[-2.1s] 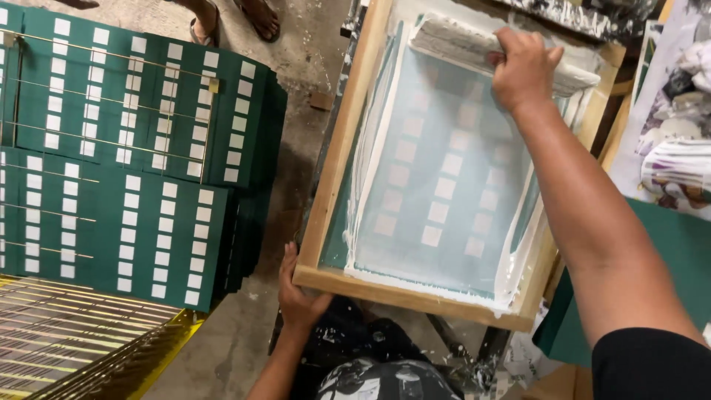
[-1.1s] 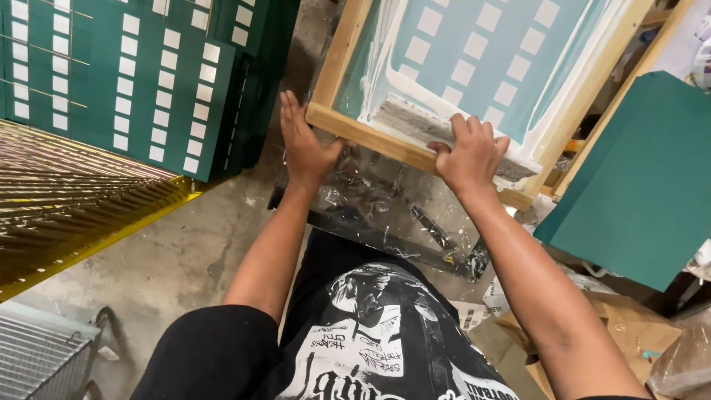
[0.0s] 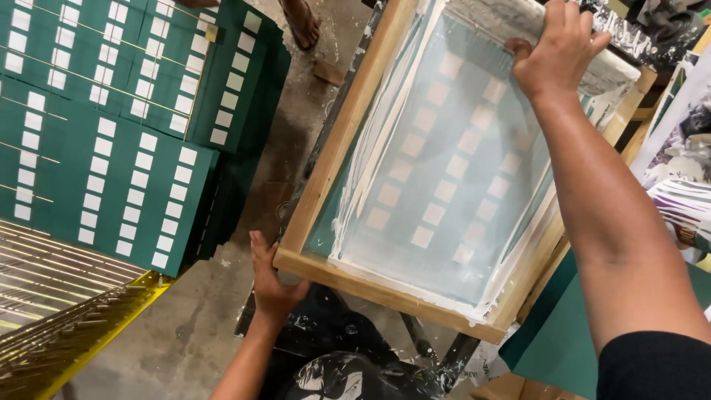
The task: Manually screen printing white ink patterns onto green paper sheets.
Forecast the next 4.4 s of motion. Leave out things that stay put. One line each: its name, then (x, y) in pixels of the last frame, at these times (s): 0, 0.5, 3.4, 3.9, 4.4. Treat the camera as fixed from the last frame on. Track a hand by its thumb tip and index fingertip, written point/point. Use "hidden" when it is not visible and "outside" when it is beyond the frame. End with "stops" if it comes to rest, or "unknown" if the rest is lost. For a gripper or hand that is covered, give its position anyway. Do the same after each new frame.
wooden screen printing frame: (461, 161) (448, 245) hidden hidden outside
ink-covered squeegee: (544, 33) (573, 87) hidden hidden hidden
left hand: (309, 266)/(275, 242) (312, 341)/(232, 315) (391, 233)/(405, 208) (424, 275)/(443, 233) (343, 233)/(322, 209)
right hand: (518, 46)/(547, 6) (647, 329)/(657, 316) unknown

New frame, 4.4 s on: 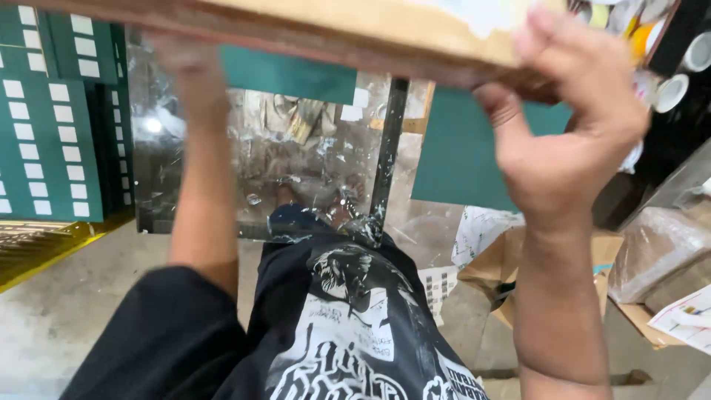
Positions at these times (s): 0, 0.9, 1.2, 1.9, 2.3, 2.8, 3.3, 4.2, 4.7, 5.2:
wooden screen printing frame: (355, 28) outside outside outside outside outside outside outside outside outside
green paper sheet: (478, 150) (478, 150) (478, 150) (478, 150) (478, 150) (478, 150) (478, 150) (478, 150) (478, 150) (425, 89)
left hand: (218, 53)/(180, 26) (182, 104)/(116, 78) (174, 92)/(118, 74) (178, 90)/(98, 52) (193, 85)/(100, 53) (194, 85)/(131, 62) (191, 96)/(128, 71) (122, 53)/(12, 10) outside (371, 111)/(361, 107)
right hand: (485, 86)/(520, 48) outside outside outside (298, 50)/(288, 29) (298, 21)/outside outside outside outside outside

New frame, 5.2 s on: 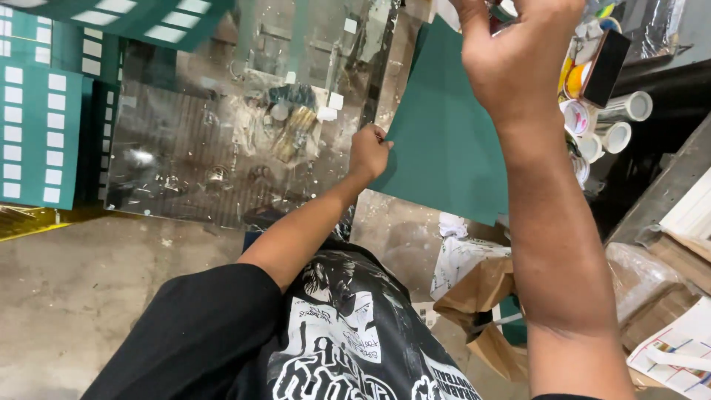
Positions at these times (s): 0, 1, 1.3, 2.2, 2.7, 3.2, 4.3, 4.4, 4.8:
ink-covered squeegee: outside outside outside outside outside outside outside (249, 14) (261, 19)
green paper sheet: (455, 128) (264, 110) hidden hidden hidden hidden hidden hidden hidden
left hand: (392, 144)/(383, 140) (344, 85)/(348, 61) (347, 67)/(356, 61) outside (177, 111)/(114, 70) (193, 104)/(138, 70) (213, 110)/(140, 78) (214, 106)/(130, 74) (213, 109)/(159, 86)
right hand: outside (552, 28)/outside (540, 24)/outside (430, 36)/outside (347, 5)/outside outside (315, 64)/(306, 49) (309, 77)/(302, 60) (298, 75)/(304, 54)

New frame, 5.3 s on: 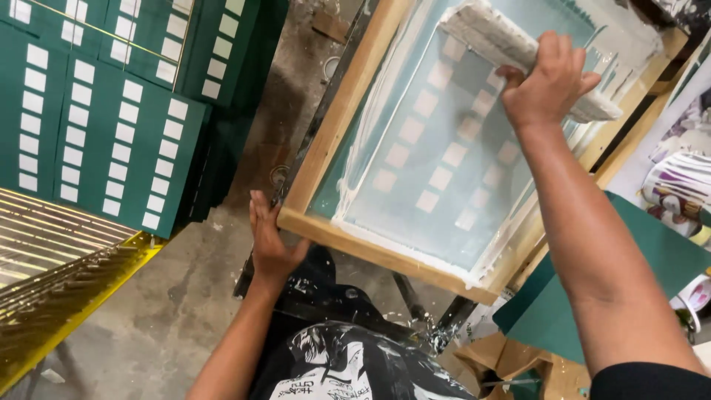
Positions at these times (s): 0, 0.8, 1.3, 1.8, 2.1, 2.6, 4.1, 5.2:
wooden screen printing frame: (467, 128) (445, 99) (449, 120) (491, 296) (507, 358) (516, 298) (443, 212) (399, 147)
ink-covered squeegee: (529, 62) outside outside (555, 51) (580, 114) (657, 308) hidden hidden
green paper sheet: (611, 278) (611, 278) (611, 278) (611, 278) (611, 278) (515, 273) (334, 167) hidden
left hand: (311, 229)/(278, 203) (310, 222)/(273, 196) (318, 240)/(263, 204) (310, 220)/(198, 194) (442, 266)/(422, 240) (438, 231)/(429, 227) (433, 216)/(452, 178) (265, 217)/(211, 166)
right hand: (508, 75)/(536, 51) outside outside outside (513, 372)/(540, 392) (547, 344)/(602, 359) (639, 392)/(645, 378) (455, 301)/(459, 295)

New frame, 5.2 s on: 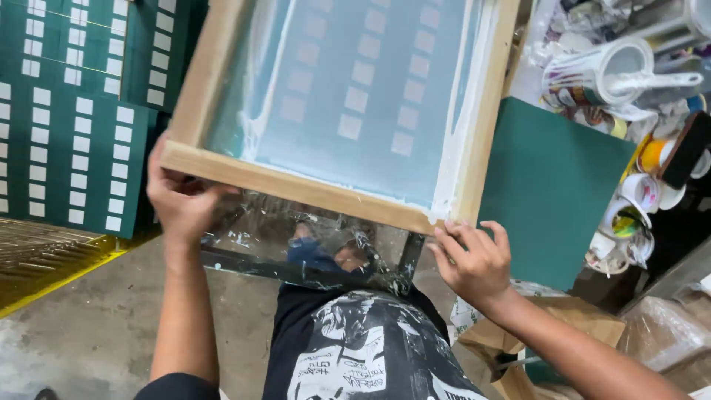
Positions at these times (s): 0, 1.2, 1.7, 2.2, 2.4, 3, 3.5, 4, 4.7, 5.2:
wooden screen printing frame: (350, 83) (403, 86) (403, 107) (422, 109) (431, 106) (429, 92) (433, 72) (419, 96) (405, 40) (435, 51)
ink-covered squeegee: hidden outside (406, 147) (383, 200) (383, 195) (442, 22) outside outside hidden hidden
green paper sheet: (550, 194) (550, 194) (550, 194) (550, 194) (550, 194) (550, 194) (550, 194) (550, 194) (550, 194) (529, 229)
left hand: (235, 184)/(173, 135) (275, 195)/(238, 170) (286, 200)/(245, 176) (298, 199)/(248, 177) (301, 200)/(251, 177) (295, 207)/(255, 186) (299, 206)/(260, 187) (287, 206)/(233, 178) (327, 147)/(265, 105) (457, 233)/(440, 220)
right hand: (440, 237)/(442, 227) outside (415, 151)/(413, 138) (394, 204)/(396, 186) (385, 204)/(395, 183) (445, 45)/(457, 14) outside outside (594, 273)/(633, 267) (574, 278)/(603, 279)

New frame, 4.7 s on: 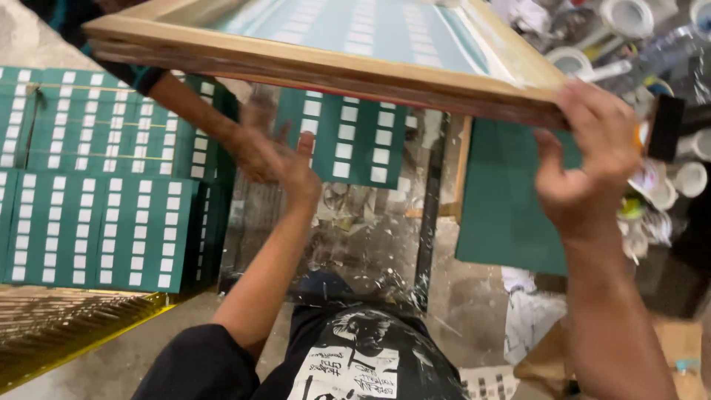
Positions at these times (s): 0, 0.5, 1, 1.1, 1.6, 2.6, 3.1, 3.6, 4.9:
wooden screen printing frame: (344, 44) (373, 50) (468, 56) (449, 64) (358, 103) (358, 103) (526, 59) (302, 69) (351, 74)
green paper sheet: (517, 194) (539, 192) (522, 187) (498, 188) (321, 176) (285, 143) (296, 132) hidden hidden
green paper sheet: hidden hidden hidden hidden (481, 198) (471, 163) stops
left hand: (308, 135)/(251, 117) (457, 206)/(438, 200) (441, 181)/(437, 180) (400, 177)/(395, 178) (265, 153)/(251, 147) (362, 189)/(369, 126) (205, 120)/(195, 114) (234, 158)/(113, 111) (291, 199)/(252, 178)
right hand: (546, 132)/(559, 100) (525, 134)/(539, 115) (543, 122)/(572, 83) (545, 137)/(581, 93) (498, 221)/(532, 218) (532, 358)/(564, 358) (579, 297)/(613, 287) outside unknown

